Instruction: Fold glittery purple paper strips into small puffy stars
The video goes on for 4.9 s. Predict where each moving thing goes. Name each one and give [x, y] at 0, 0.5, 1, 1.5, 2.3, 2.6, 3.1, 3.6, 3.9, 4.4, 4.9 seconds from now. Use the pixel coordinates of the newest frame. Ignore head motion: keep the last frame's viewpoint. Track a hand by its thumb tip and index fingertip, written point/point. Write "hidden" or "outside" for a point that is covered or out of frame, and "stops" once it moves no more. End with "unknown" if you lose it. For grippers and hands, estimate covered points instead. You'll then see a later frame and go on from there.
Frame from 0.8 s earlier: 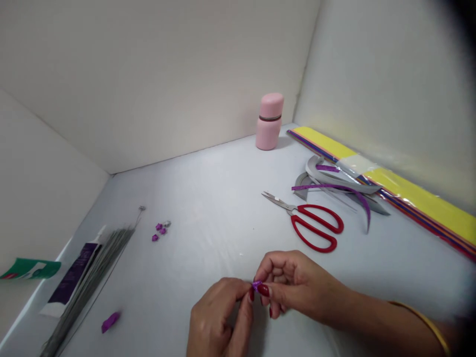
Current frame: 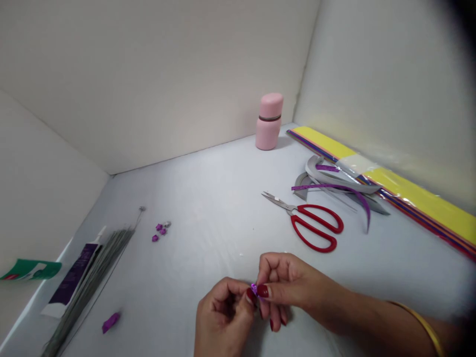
glittery purple folded paper star: [255, 290] [259, 295] [259, 295] [255, 280] [256, 288] [256, 294] [254, 293] [256, 287] [255, 288] [254, 294] [256, 294]
left hand: [252, 289]/[256, 305] [257, 289]/[256, 305] [253, 282]/[258, 299] [260, 287]/[262, 297] [255, 297]/[261, 281] [254, 297]/[264, 289] [257, 297]/[265, 288] [255, 292]/[258, 278] [248, 288]/[254, 281] [261, 299]/[257, 290] [265, 300]/[258, 290]
right hand: [254, 292]/[262, 291] [260, 296]/[265, 293] [260, 294]/[265, 293] [254, 287]/[263, 285] [253, 276]/[262, 284] [253, 281]/[263, 289] [254, 284]/[262, 292] [255, 276]/[263, 290] [256, 277]/[262, 291] [256, 283]/[264, 295] [260, 284]/[266, 293]

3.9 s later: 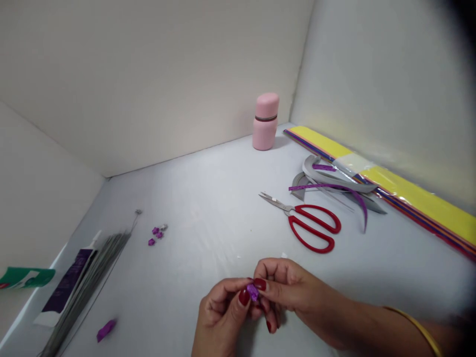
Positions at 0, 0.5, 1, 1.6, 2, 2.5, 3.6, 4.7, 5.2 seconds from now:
left hand: [246, 292]/[252, 285] [259, 303]/[255, 294] [263, 304]/[255, 294] [252, 307]/[252, 298] [249, 297]/[253, 293] [254, 293]/[253, 281] [252, 295]/[260, 291] [258, 301]/[260, 283] [257, 299]/[257, 290]

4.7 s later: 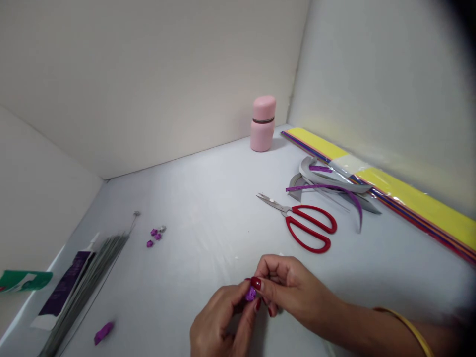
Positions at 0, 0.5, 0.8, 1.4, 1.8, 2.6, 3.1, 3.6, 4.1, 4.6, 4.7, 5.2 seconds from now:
left hand: [255, 302]/[256, 284] [254, 299]/[254, 291] [257, 297]/[253, 284] [253, 295]/[249, 278] [250, 290]/[246, 277] [250, 288]/[250, 285] [249, 288]/[249, 284] [250, 288]/[249, 285] [247, 287]/[247, 284] [253, 295]/[253, 284] [254, 295]/[255, 288] [251, 291]/[249, 285]
right hand: [248, 283]/[260, 291] [249, 287]/[258, 294] [248, 289]/[256, 293] [247, 283]/[257, 288] [246, 284]/[256, 289] [246, 293]/[252, 292] [248, 289]/[250, 289] [248, 303]/[255, 294] [250, 296]/[249, 291] [251, 295]/[252, 277] [253, 298]/[252, 277] [250, 293]/[254, 286]

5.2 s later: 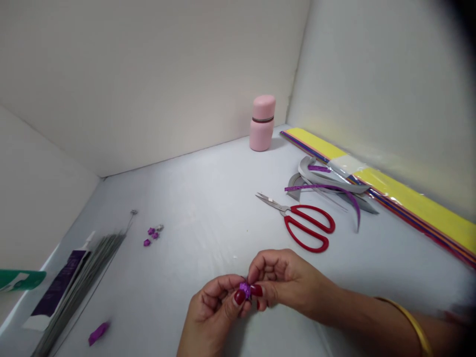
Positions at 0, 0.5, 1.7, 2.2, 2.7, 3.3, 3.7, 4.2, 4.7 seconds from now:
left hand: [250, 290]/[248, 284] [251, 292]/[250, 288] [254, 294]/[251, 287] [249, 289]/[247, 281] [250, 291]/[246, 283] [251, 293]/[248, 285] [246, 298]/[245, 284] [243, 295]/[247, 285] [245, 300]/[255, 294]
right hand: [249, 293]/[253, 286] [252, 297]/[255, 291] [251, 298]/[250, 277] [248, 282]/[249, 282] [248, 289]/[255, 291] [248, 294]/[255, 294] [247, 286]/[253, 291] [246, 284]/[253, 295] [245, 285]/[253, 301]

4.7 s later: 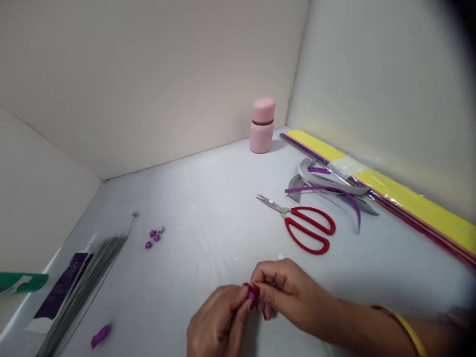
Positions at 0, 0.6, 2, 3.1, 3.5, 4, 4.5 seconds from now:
glittery purple folded paper star: [251, 295] [247, 290] [244, 293] [245, 280] [246, 291] [247, 287] [247, 287]
left hand: [247, 302]/[257, 295] [244, 297]/[248, 293] [242, 294]/[249, 278] [246, 291]/[247, 280] [246, 292]/[251, 292] [246, 292]/[250, 284] [248, 289]/[251, 286]
right hand: [247, 287]/[255, 303] [247, 291]/[253, 303] [245, 295]/[252, 296] [244, 279]/[252, 299] [244, 285]/[253, 304] [246, 277]/[254, 303] [247, 286]/[262, 312]

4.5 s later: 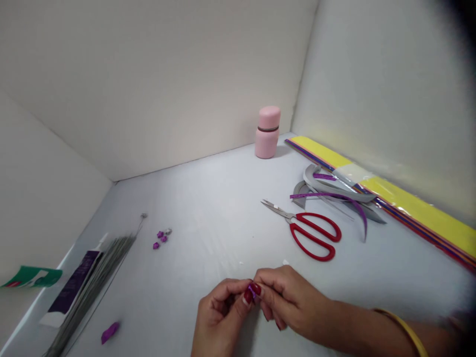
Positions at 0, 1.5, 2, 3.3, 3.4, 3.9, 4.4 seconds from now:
left hand: [253, 292]/[256, 290] [246, 282]/[252, 299] [245, 294]/[256, 292] [250, 298]/[262, 290] [251, 299]/[262, 290] [246, 297]/[258, 288] [248, 298]/[254, 284]
right hand: [252, 289]/[267, 315] [249, 277]/[257, 302] [251, 282]/[254, 295] [255, 280]/[264, 304] [256, 282]/[265, 306] [255, 277]/[261, 305] [251, 276]/[255, 300]

